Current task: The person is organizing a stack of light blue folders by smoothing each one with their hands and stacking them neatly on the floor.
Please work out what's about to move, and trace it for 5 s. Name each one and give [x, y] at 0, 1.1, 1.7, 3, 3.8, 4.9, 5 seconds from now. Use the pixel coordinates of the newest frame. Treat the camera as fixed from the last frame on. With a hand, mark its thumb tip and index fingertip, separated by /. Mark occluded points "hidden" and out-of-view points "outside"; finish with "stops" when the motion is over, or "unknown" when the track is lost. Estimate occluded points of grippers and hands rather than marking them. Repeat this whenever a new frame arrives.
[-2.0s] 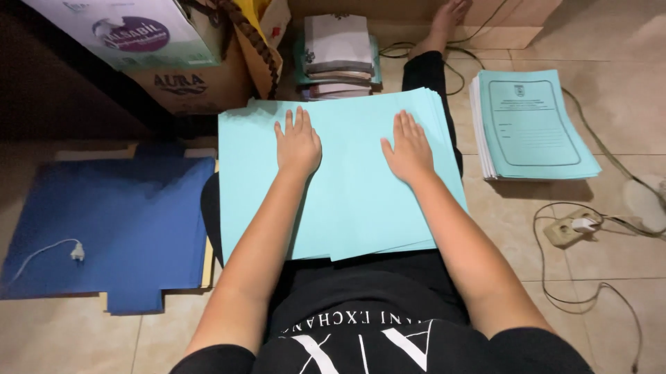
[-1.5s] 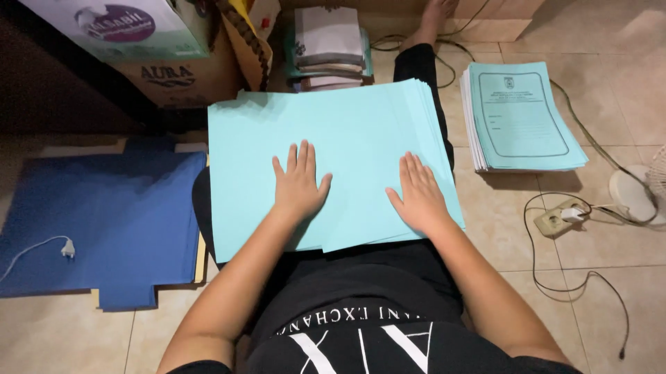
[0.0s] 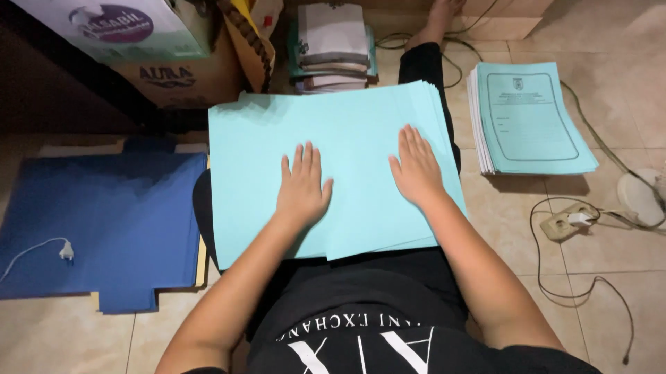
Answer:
light blue printed folder: [369, 170] [368, 168] [368, 164] [400, 164] [371, 163] [555, 104] [546, 95]
left hand: [331, 180]/[315, 152] [321, 195]/[314, 170] [319, 192]/[315, 168] [367, 196]/[366, 171] [372, 161]/[350, 160] [369, 208]/[367, 210] [378, 224]/[375, 226]
right hand: [391, 156]/[402, 132] [385, 144]/[400, 121] [420, 189]/[438, 175] [449, 189]/[471, 184] [460, 203]/[442, 222] [566, 141]/[595, 139] [560, 135]/[586, 136]

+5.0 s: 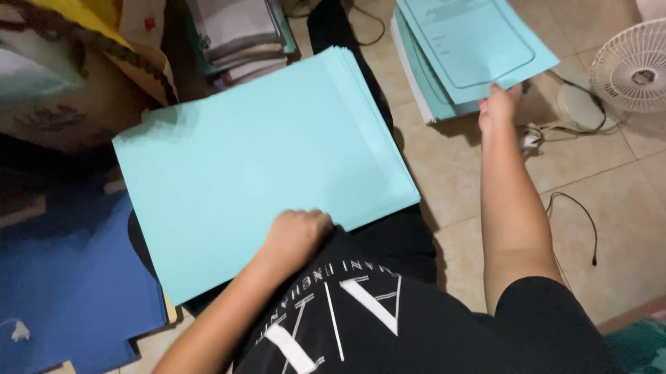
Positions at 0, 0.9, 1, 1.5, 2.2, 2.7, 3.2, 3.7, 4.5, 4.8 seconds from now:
light blue printed folder: [473, 39] [456, 64] stops
light blue printed folder: [268, 171] [268, 171] [265, 174] [264, 176] [262, 175] [263, 176] [246, 184] [244, 180] stops
left hand: [324, 226]/[322, 228] [324, 199]/[324, 200] [326, 202]/[323, 201] [323, 199]/[322, 200] [322, 198]/[321, 201] [321, 200]/[322, 202] [319, 201]/[317, 203] [338, 150]/[329, 119] [328, 145]/[316, 115] [327, 143]/[315, 114]
right hand: [495, 77]/[520, 72] [422, 145]/[421, 140] [397, 166]/[396, 158] [388, 175]/[406, 162] [385, 175]/[402, 162] [385, 175]/[401, 162] [369, 184]/[376, 183] [354, 207]/[344, 190] [333, 140]/[330, 112] [344, 176]/[338, 146]

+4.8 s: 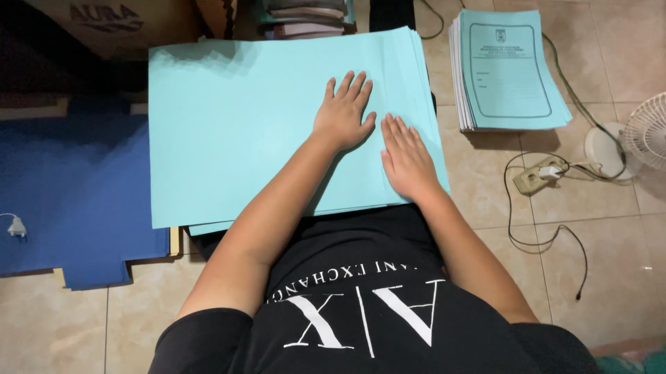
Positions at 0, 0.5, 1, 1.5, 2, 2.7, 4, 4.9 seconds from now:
right hand: [382, 150]/[383, 120] [380, 80]/[378, 54] [385, 154]/[384, 125] [377, 83]/[377, 57] [385, 147]/[386, 119] [374, 82]/[375, 55] [386, 125]/[389, 100] [381, 122]/[384, 97]

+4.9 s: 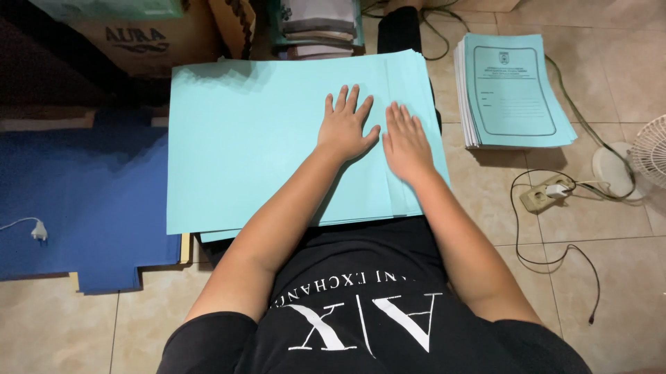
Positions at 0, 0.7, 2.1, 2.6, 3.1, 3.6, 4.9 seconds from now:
left hand: [379, 128]/[369, 99] [382, 99]/[378, 70] [379, 131]/[377, 103] stops
right hand: [386, 133]/[389, 109] [380, 177]/[384, 148] [387, 146]/[387, 122] [384, 141]/[387, 118] [383, 134]/[386, 110] [387, 143]/[389, 119] [386, 148]/[392, 124]

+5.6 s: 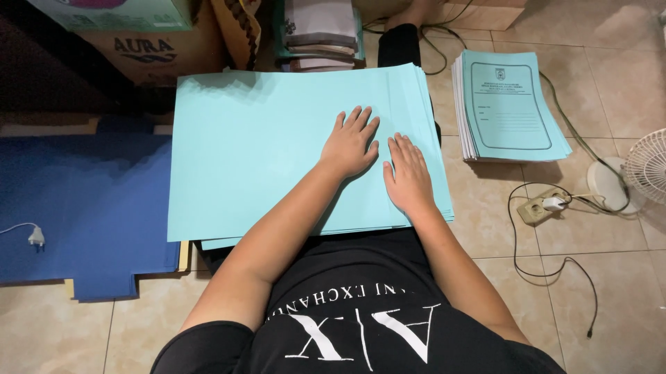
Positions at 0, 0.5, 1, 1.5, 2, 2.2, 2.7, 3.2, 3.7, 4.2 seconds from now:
light blue printed folder: [291, 152] [290, 151] [288, 146] [293, 147] [336, 147] [348, 132] [300, 152] [311, 151] stops
left hand: [376, 143]/[376, 120] [373, 143]/[375, 119] [370, 136]/[377, 125] [356, 148]/[360, 145] [373, 134]/[380, 129] [316, 96]/[327, 96] [250, 119]/[265, 143] [264, 155]/[244, 135] [325, 118]/[311, 96] [321, 116]/[305, 94]
right hand: [386, 162]/[390, 140] [386, 164]/[394, 132] [409, 156]/[400, 141] [393, 150]/[411, 132] [449, 122]/[442, 116] [404, 128]/[390, 116] [354, 175]/[358, 149] [352, 171]/[361, 142] [347, 196]/[354, 162] [329, 109]/[342, 85]

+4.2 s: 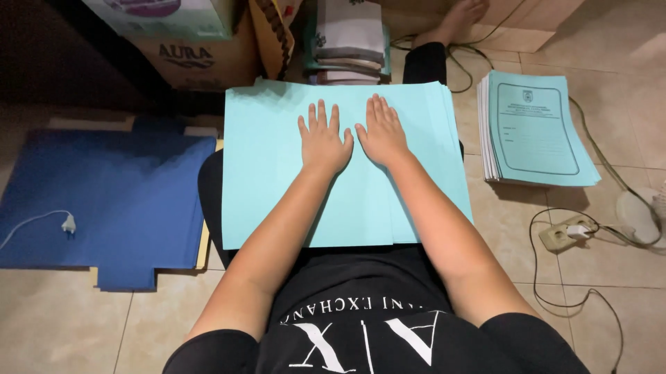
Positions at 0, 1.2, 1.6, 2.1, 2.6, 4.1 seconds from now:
left hand: [348, 131]/[334, 108] [336, 118]/[321, 95] [323, 112]/[303, 92] [316, 112]/[295, 96] [320, 116]/[299, 97] [329, 120]/[312, 99]
right hand: [356, 124]/[370, 102] [340, 123]/[342, 99] [357, 119]/[374, 97] [364, 148]/[379, 123] [349, 131]/[368, 107] [346, 137]/[364, 113]

